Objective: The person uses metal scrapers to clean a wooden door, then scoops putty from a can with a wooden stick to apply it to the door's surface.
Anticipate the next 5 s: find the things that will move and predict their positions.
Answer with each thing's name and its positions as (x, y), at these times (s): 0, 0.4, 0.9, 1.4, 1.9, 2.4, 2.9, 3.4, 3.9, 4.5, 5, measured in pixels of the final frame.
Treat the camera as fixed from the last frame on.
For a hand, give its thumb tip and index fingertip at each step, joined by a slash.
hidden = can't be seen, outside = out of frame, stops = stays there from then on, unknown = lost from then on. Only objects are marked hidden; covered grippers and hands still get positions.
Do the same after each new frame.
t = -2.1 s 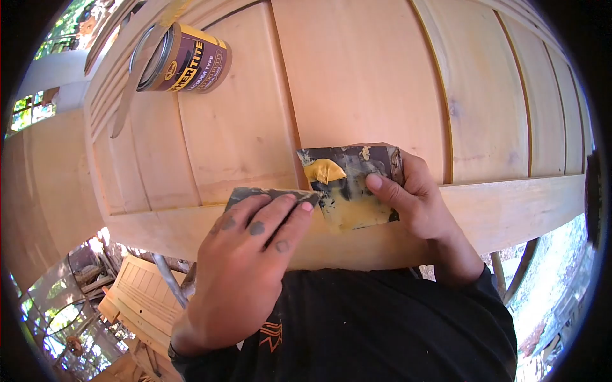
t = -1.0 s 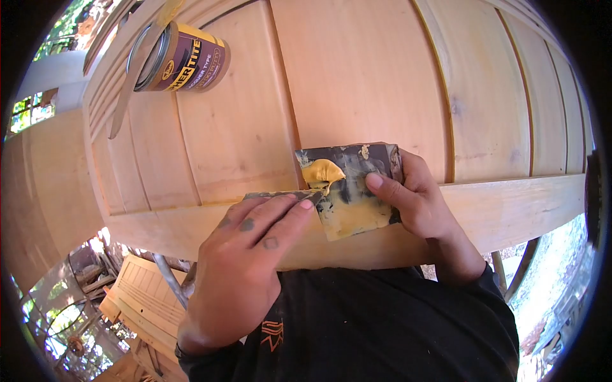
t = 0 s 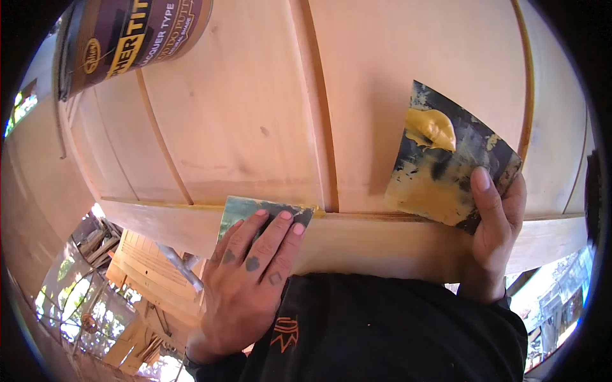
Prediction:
dark metal scraper blade: (263, 227) (272, 225) (267, 227) (259, 220) (280, 229) (277, 205) (294, 220) (253, 199) (368, 279) (286, 196) (312, 165)
metal scraper with blob of yellow putty: (447, 162) (461, 163) (463, 167) (451, 171) (450, 170) (453, 166) (457, 166) (453, 164) (452, 188) (479, 175) (476, 167)
left hand: (279, 263)/(296, 229) (292, 266)/(307, 232) (274, 267)/(295, 239) (271, 259)/(289, 230) (298, 265)/(316, 234) (284, 248)/(313, 210) (298, 253)/(329, 223) (235, 246)/(275, 213) (384, 297)/(408, 320) (289, 252)/(318, 231) (292, 211)/(310, 203)
right hand: (484, 171)/(478, 146) (498, 180)/(493, 150) (500, 182)/(487, 147) (488, 186)/(475, 154) (491, 183)/(476, 152) (489, 178)/(470, 148) (489, 179)/(476, 145) (483, 178)/(467, 147) (489, 178)/(463, 150) (522, 171)/(499, 139) (515, 168)/(488, 133)

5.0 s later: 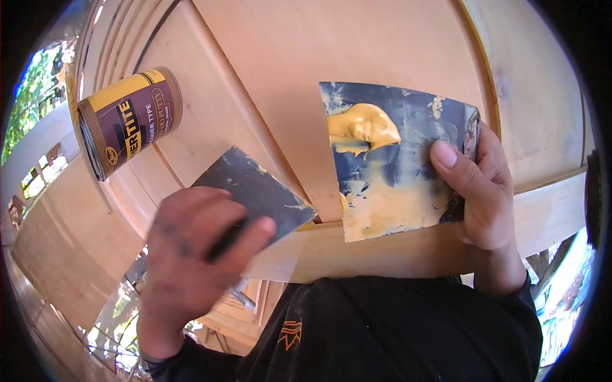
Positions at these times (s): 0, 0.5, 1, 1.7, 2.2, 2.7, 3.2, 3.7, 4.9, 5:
dark metal scraper blade: (249, 199) (281, 197) (301, 192) (314, 199) (315, 206) (285, 198) (260, 179) (190, 231) (258, 190) (258, 190)
metal scraper with blob of yellow putty: (398, 159) (420, 140) (430, 124) (430, 122) (432, 124) (429, 126) (399, 172) (409, 179) (573, 106) (572, 104)
left hand: (245, 230)/(245, 224) (262, 211)/(247, 184) (287, 194)/(289, 174) (296, 198)/(306, 186) (297, 204)/(307, 196) (258, 205)/(263, 186) (236, 202)/(222, 157) (185, 255)/(149, 218) (270, 212)/(273, 175) (271, 212)/(274, 175)
right hand: (441, 145)/(416, 114) (467, 122)/(446, 97) (477, 108)/(454, 89) (477, 108)/(455, 87) (479, 110)/(456, 90) (476, 111)/(455, 91) (442, 147)/(412, 128) (458, 160)/(428, 125) unknown

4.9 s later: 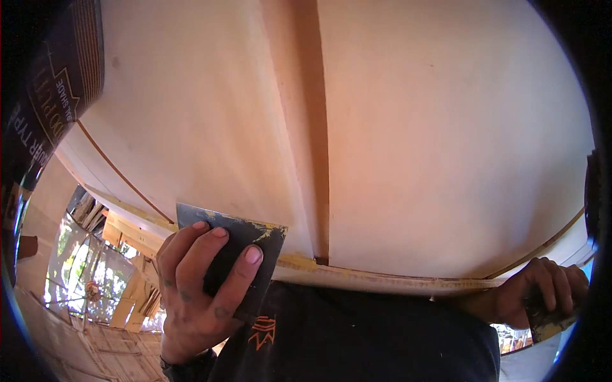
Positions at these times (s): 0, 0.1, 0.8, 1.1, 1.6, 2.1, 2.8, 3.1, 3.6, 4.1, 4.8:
dark metal scraper blade: (229, 253) (230, 254) (307, 281) (341, 274) (353, 281) (334, 289) (221, 301) (231, 294) (263, 315) (222, 330) (260, 292)
metal scraper with blob of yellow putty: (553, 315) (553, 315) (543, 317) (543, 313) (541, 311) (538, 315) (539, 311) (484, 268) (395, 348) (466, 290) (479, 273)
left hand: (244, 270)/(258, 253) (245, 272)/(260, 253) (301, 300)/(288, 281) (327, 287)/(316, 274) (337, 291)/(330, 280) (313, 284)/(327, 282) (254, 299)/(232, 271) (165, 318)/(175, 222) (230, 336)/(241, 277) (217, 336)/(220, 350) (267, 315)/(298, 294)

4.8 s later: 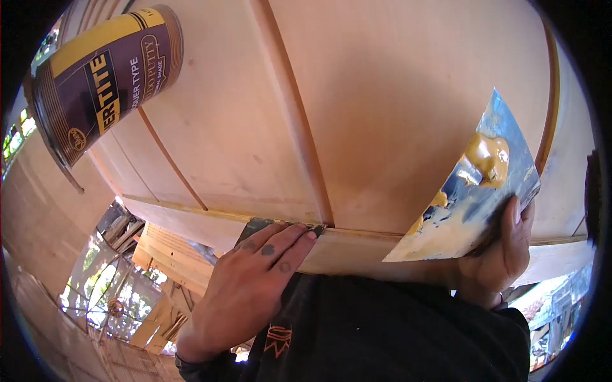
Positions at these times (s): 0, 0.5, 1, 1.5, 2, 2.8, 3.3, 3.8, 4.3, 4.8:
dark metal scraper blade: (275, 237) (251, 248) (211, 243) (196, 254) (201, 244) (235, 208) (189, 195) (177, 203) (167, 197) (149, 239)
metal scraper with blob of yellow putty: (473, 191) (471, 196) (464, 198) (460, 203) (452, 208) (409, 301) (401, 288) (409, 292) (416, 281) (270, 274)
left hand: (280, 265)/(309, 239) (243, 275)/(278, 253) (199, 272)/(212, 248) (193, 274)/(199, 252) (213, 272)/(228, 251) (231, 252)/(242, 238) (192, 238)/(195, 226) (182, 242)/(187, 227) (174, 231)/(178, 221) (148, 245)/(143, 232)
right hand: (525, 208)/(509, 157) (526, 213)/(507, 162) (513, 221)/(500, 171) (509, 224)/(503, 176) (501, 228)/(500, 184) (424, 331)/(448, 303) (415, 317)/(428, 294) (416, 327)/(434, 299) (422, 314)/(438, 286) (289, 302)/(297, 269)

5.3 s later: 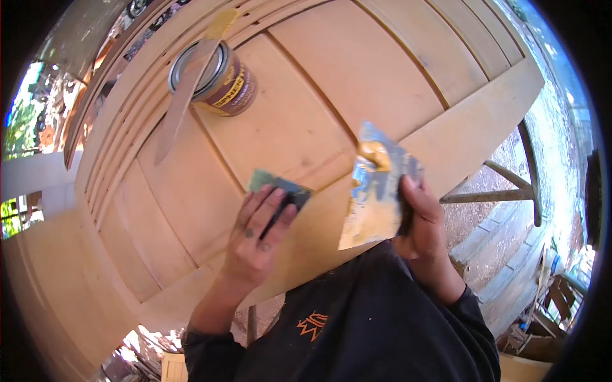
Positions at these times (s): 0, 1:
dark metal scraper blade: (275, 201) (281, 164)
metal scraper with blob of yellow putty: (379, 191) (432, 177)
left hand: (281, 227)/(292, 210) (291, 200)/(294, 193)
right hand: (407, 175)/(388, 160) (450, 172)/(441, 159)

